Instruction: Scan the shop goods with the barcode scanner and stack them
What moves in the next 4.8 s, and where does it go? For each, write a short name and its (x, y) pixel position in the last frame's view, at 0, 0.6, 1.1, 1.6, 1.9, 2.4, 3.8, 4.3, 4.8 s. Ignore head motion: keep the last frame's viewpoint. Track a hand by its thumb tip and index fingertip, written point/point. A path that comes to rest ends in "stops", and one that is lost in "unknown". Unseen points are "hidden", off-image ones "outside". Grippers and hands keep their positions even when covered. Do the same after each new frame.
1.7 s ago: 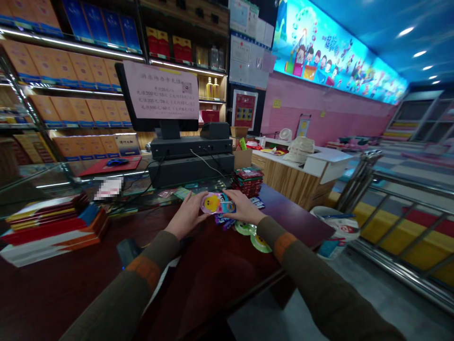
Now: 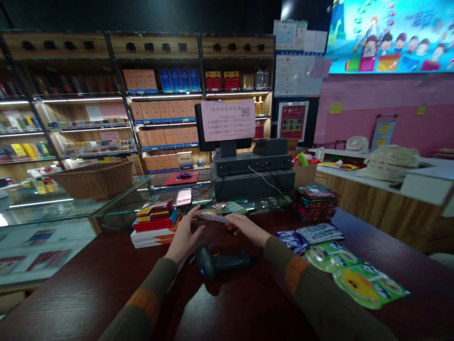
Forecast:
pink blister pack with yellow disc: (214, 217) (209, 220) (205, 224) (197, 226) (195, 227) (192, 229) (187, 230) stops
black handheld barcode scanner: (220, 262) (220, 262) (220, 262) (220, 262) (220, 262) (221, 264) (223, 248) (222, 249) (219, 264)
left hand: (202, 225)/(200, 206) (198, 228)/(200, 209) (194, 232)/(195, 214) (190, 235)/(188, 218) (188, 236)/(186, 218) (185, 239)/(182, 220) (179, 241)/(178, 220) stops
right hand: (226, 216)/(223, 221) (221, 212)/(215, 224) (220, 214)/(213, 228) (228, 222)/(224, 228) (230, 226)/(226, 229) (224, 285)/(216, 247) (231, 256)/(224, 244) (231, 259)/(222, 242) (230, 275)/(218, 258)

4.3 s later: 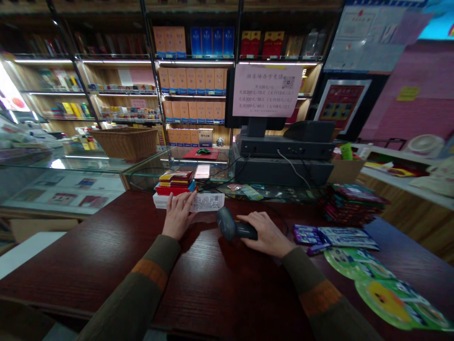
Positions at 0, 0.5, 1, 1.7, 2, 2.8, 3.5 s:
pink blister pack with yellow disc: (204, 202) (203, 202) (206, 201) (208, 205) (199, 201) (161, 216) (157, 234)
black handheld barcode scanner: (235, 227) (231, 240) stops
left hand: (195, 210)/(196, 192) (193, 209)/(194, 191) (196, 209)/(197, 192) (197, 211)/(199, 194) (189, 209)/(188, 190) (137, 215)/(142, 217) (134, 228)/(135, 222)
right hand: (244, 238)/(237, 220) (239, 252)/(230, 234) (240, 219)/(235, 213) (228, 210)/(223, 198) (219, 208)/(213, 194) (176, 234)/(177, 211) (165, 270)/(173, 237)

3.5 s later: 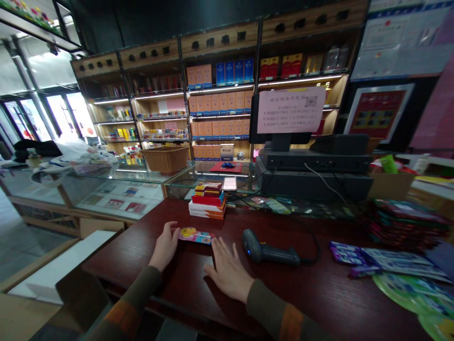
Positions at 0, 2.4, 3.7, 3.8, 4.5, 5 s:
pink blister pack with yellow disc: (195, 236) (224, 240) stops
green panda blister pack: (415, 294) (415, 294) (415, 294) (415, 294) (417, 287) (415, 270)
left hand: (178, 228)/(177, 224) (233, 208)/(229, 207) (396, 283)/(393, 266) (400, 287)/(395, 267) (421, 309)/(400, 275) (407, 286)/(398, 257)
right hand: (205, 267)/(209, 240) (256, 218)/(258, 214) (416, 270)/(391, 256) (419, 271)/(393, 257) (434, 278)/(406, 261) (435, 266)/(411, 250)

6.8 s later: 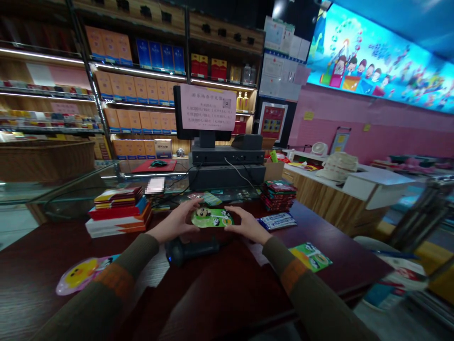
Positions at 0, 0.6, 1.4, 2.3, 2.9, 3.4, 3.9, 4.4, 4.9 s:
green panda blister pack: (211, 218) (192, 214) (178, 212) (173, 216) (168, 218) (163, 221) (159, 222) (154, 222) (154, 223)
black handheld barcode scanner: (190, 250) (190, 250) (190, 250) (190, 250) (190, 250) (187, 252) (189, 245) (194, 237) (194, 240)
left hand: (198, 229)/(203, 200) (180, 216)/(185, 209) (166, 226)/(166, 197) (161, 229)/(165, 204) (156, 229)/(160, 207) (150, 233)/(155, 210) (144, 234)/(150, 211) stops
right hand: (225, 229)/(224, 207) (210, 209)/(207, 212) (199, 212)/(195, 212) (193, 215)/(191, 215) (199, 227)/(196, 224) (190, 269)/(188, 240) (193, 256)/(191, 237) (200, 246)/(196, 232) (200, 249)/(196, 233)

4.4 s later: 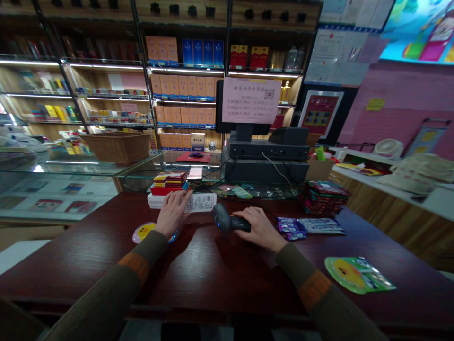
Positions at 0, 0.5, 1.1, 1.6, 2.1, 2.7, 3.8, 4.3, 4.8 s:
green panda blister pack: (198, 203) (198, 203) (201, 203) (210, 203) (214, 202) (210, 200) (191, 196) (162, 211) (155, 225)
black handheld barcode scanner: (231, 222) (231, 224) (229, 237) stops
left hand: (187, 210)/(193, 191) (187, 210)/(193, 192) (189, 211)/(194, 191) (198, 210)/(203, 192) (202, 210)/(207, 191) (199, 208)/(198, 188) (171, 196)/(174, 194) (142, 209)/(142, 207) (133, 227)/(132, 222)
right hand: (236, 231)/(233, 217) (236, 233)/(233, 219) (233, 249)/(229, 229) (236, 206)/(232, 198) (232, 203)/(226, 197) (224, 205)/(221, 195) (202, 205)/(204, 191) (171, 231)/(174, 217) (165, 253)/(167, 229)

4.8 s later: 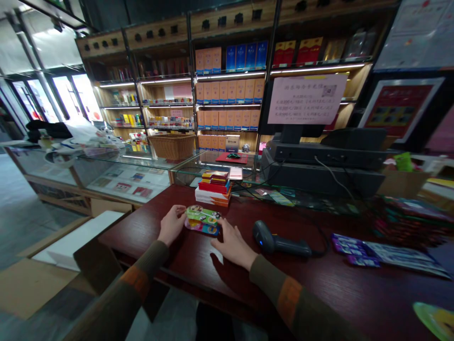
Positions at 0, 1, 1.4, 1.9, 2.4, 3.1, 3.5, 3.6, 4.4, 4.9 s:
green blister pack with yellow disc: (436, 320) (436, 320) (436, 320) (436, 320) (436, 320) (436, 320) (436, 320) (436, 320) (436, 320) (412, 288)
left hand: (186, 213)/(185, 210) (184, 220)/(184, 214) (182, 220)/(183, 213) (189, 212)/(191, 205) (210, 205)/(210, 200) (274, 205)/(272, 201) (321, 220)/(320, 216) (334, 226)/(333, 221) (408, 288)/(406, 273) (415, 304)/(410, 271)
right hand: (213, 241)/(214, 221) (210, 253)/(214, 228) unknown

